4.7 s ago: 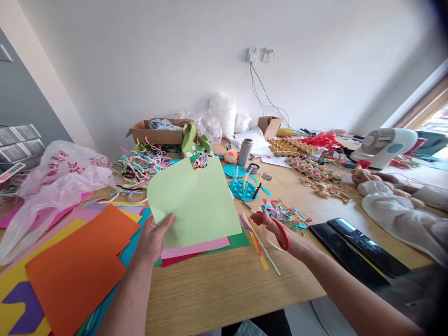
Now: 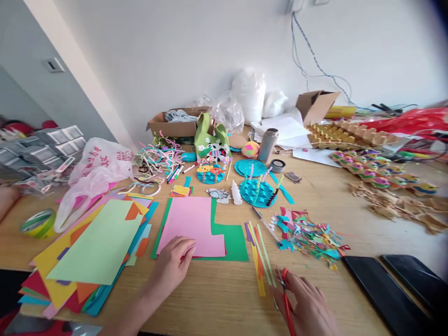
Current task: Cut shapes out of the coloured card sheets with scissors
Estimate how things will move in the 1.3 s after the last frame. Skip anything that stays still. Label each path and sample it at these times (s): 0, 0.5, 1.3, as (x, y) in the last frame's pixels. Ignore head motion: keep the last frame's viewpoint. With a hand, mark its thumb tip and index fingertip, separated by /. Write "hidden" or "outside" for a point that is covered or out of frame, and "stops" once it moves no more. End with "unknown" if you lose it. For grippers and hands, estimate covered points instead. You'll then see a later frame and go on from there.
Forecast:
red-handled scissors: (284, 287) (319, 299) (316, 299)
left hand: (191, 248)/(198, 244) (209, 265)/(209, 253) (206, 250)/(208, 257)
right hand: (278, 286)/(277, 280) (296, 285)/(303, 280) (299, 283)/(304, 278)

